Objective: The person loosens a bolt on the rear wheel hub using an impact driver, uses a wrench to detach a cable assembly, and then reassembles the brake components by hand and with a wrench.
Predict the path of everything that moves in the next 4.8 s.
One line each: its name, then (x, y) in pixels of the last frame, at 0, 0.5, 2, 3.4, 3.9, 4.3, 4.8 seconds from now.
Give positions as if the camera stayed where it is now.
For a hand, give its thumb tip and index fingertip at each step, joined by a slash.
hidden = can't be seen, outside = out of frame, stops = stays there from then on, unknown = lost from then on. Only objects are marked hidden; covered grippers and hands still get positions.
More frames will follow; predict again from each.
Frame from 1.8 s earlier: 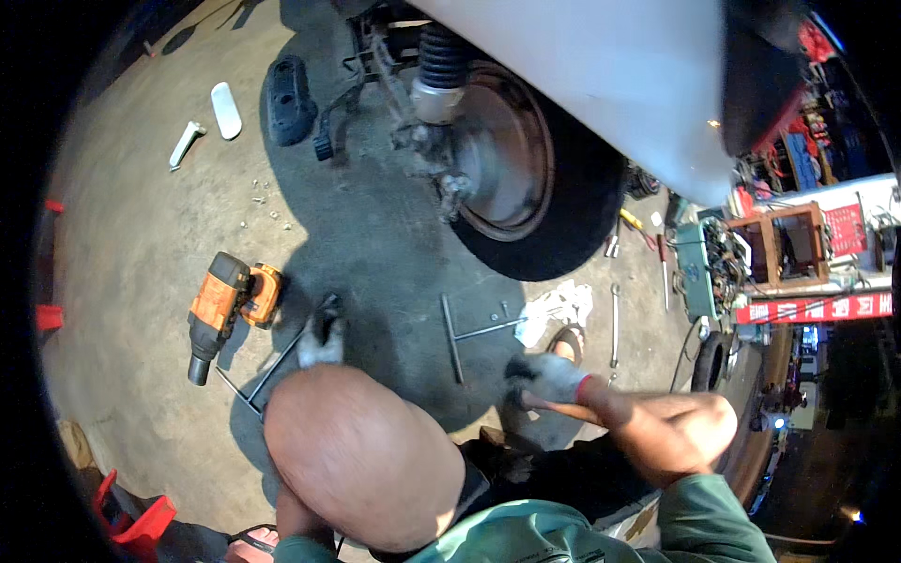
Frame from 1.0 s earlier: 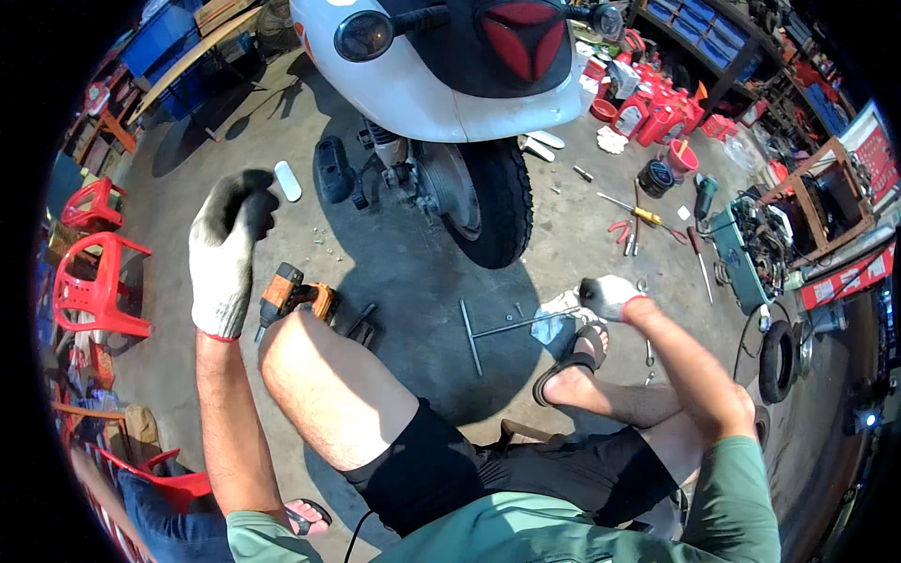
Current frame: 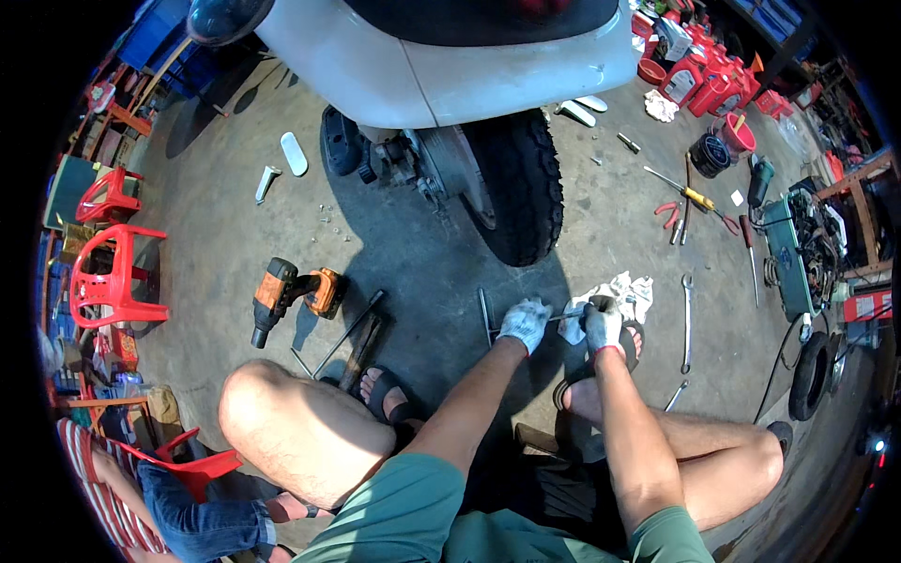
metal brake lever arm: (434, 197) (434, 197) (448, 189) (446, 184) (456, 191) stops
left hand: (538, 318)/(543, 314) (526, 315)/(528, 314) (439, 198)/(434, 193) (437, 190)/(432, 186) (463, 227)/(458, 221) (475, 221)/(470, 220) (467, 216)/(461, 215)
right hand: (588, 305)/(591, 303) (575, 324)/(574, 321) (452, 212)/(466, 193) (452, 192)/(462, 193) (452, 188)/(463, 189) (456, 188)/(466, 191) (458, 191)/(468, 195)

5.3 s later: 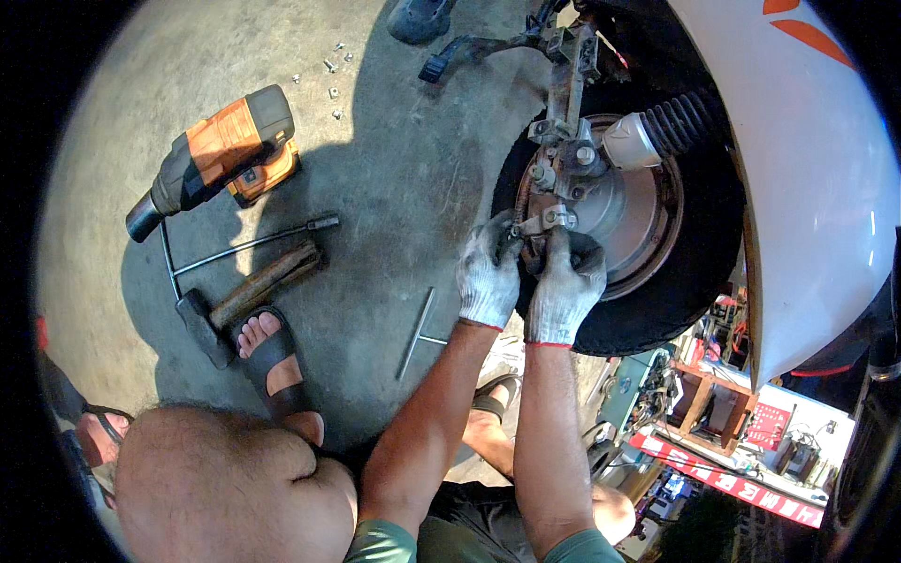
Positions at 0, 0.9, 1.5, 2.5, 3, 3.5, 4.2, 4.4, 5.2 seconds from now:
metal brake lever arm: (543, 221) (549, 210) (540, 205) (551, 213) (553, 213) (548, 213) (526, 185) (529, 188) hidden
left hand: (516, 239)/(508, 222) (513, 227)/(508, 212) (507, 229)/(506, 212) (520, 230)/(508, 214) (524, 227)/(516, 215) (515, 226)/(504, 210) (477, 192)/(496, 188) (481, 192)/(503, 191) (469, 192)/(497, 193)
right hand: (557, 232)/(561, 241) (559, 226)/(561, 233) (555, 218)/(555, 232) (560, 225)/(573, 233) (568, 222)/(593, 231) (564, 230)/(588, 232) (544, 231)/(563, 223) (542, 229)/(563, 225) (536, 229)/(556, 216)

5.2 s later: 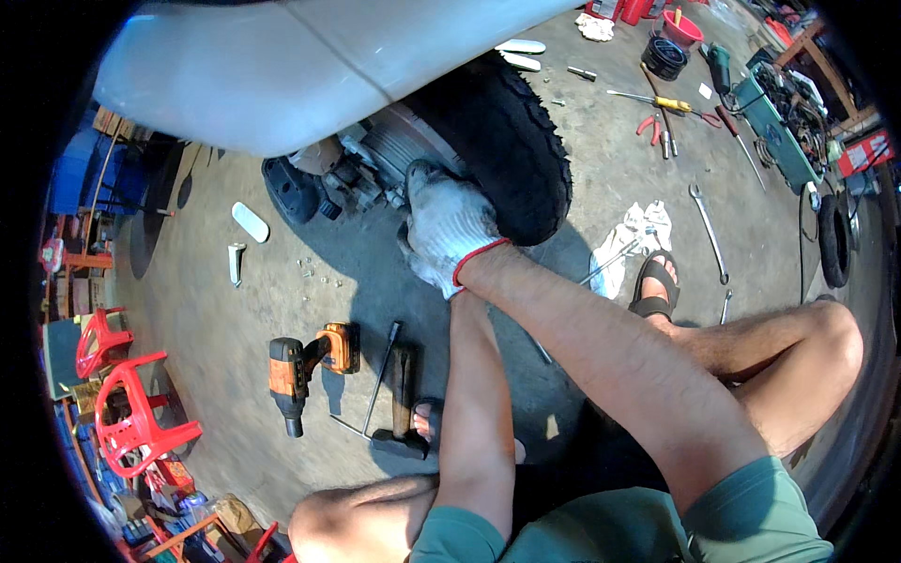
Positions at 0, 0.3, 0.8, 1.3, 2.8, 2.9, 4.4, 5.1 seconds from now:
left hand: (415, 227)/(430, 202) (418, 227)/(434, 202) (425, 226)/(440, 202) (423, 227)/(419, 222) (414, 197)/(407, 196) (413, 197)/(406, 196) (401, 194)/(396, 191) (402, 197)/(401, 189)
right hand: (423, 211)/(428, 182) (417, 218)/(427, 189) (417, 217)/(434, 189) (433, 208)/(436, 177) (429, 204)/(441, 185) (427, 205)/(440, 185) (437, 213)/(444, 203) (423, 204)/(436, 203)

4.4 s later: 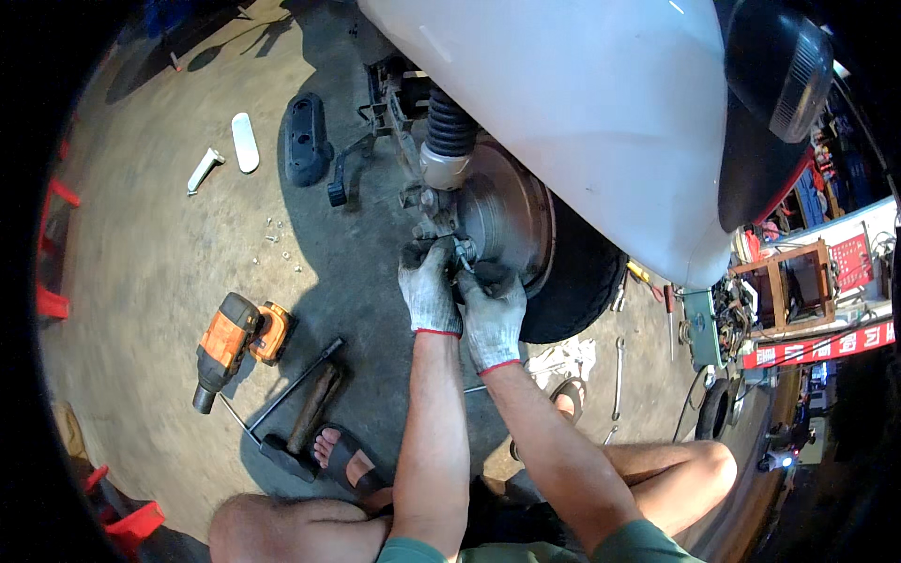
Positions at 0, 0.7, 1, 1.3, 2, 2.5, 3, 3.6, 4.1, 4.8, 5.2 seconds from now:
right hand: (462, 274)/(472, 269) (458, 260)/(464, 264) (457, 262)/(460, 265) (462, 263)/(471, 263) (461, 261)/(467, 231) (462, 263)/(466, 237) (466, 272)/(482, 267) (463, 258)/(463, 267) (471, 254)/(459, 264) stops

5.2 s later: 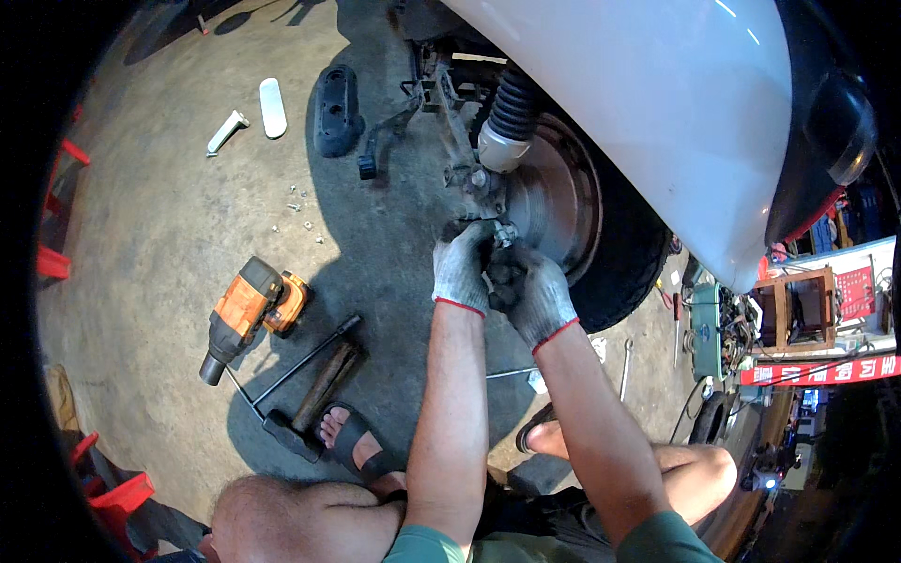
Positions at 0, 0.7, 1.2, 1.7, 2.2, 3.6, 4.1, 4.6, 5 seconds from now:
silver T-handle socket wrench: (512, 373) (512, 373) (512, 373) (512, 373) (512, 373) (512, 373) (538, 367) (602, 418) (579, 434)
metal brake lever arm: (505, 234) (507, 233) (505, 232) (506, 232) (505, 232) (481, 234) (497, 235) stops
left hand: (487, 220)/(492, 217) (488, 220)/(492, 216) (489, 221)/(493, 217) (490, 221)/(493, 216) (491, 221)/(495, 217) (457, 224)/(462, 217) (475, 222)/(484, 218) (483, 221)/(485, 210) (477, 231)/(473, 217)
right hand: (514, 241)/(502, 251) (511, 242)/(501, 250) (510, 242)/(500, 251) (511, 238)/(502, 249) (514, 235)/(502, 241) (491, 383)/(486, 390) (496, 371)/(494, 381) (550, 436)/(544, 441) (566, 471)/(553, 463)

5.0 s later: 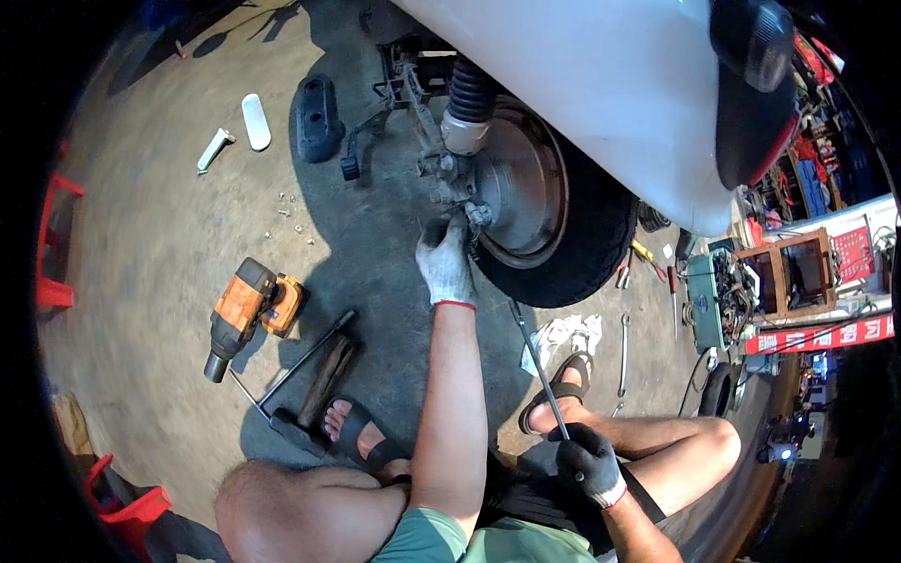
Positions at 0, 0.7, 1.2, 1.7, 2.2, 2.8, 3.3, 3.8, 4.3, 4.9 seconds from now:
silver T-handle socket wrench: (543, 380) (485, 340) (479, 337) (502, 332) (504, 330) (493, 332) (495, 330) (500, 324) (620, 344) (748, 447)
left hand: (458, 216)/(453, 204) (467, 216)/(471, 207) (468, 219)/(471, 211) (469, 216)/(471, 209) (470, 216)/(473, 206) (468, 216)/(472, 211) (468, 215)/(470, 208) (467, 215)/(468, 207) (459, 215)/(463, 203) (461, 249)/(464, 241)
right hand: (566, 446)/(553, 438) (564, 428)/(555, 412) (564, 422)/(558, 401) (583, 413)/(584, 387) (585, 408)/(578, 384) (584, 402)/(557, 409) (573, 410)/(564, 394) (570, 412)/(559, 403) (563, 415)/(544, 410) (577, 397)/(577, 387)

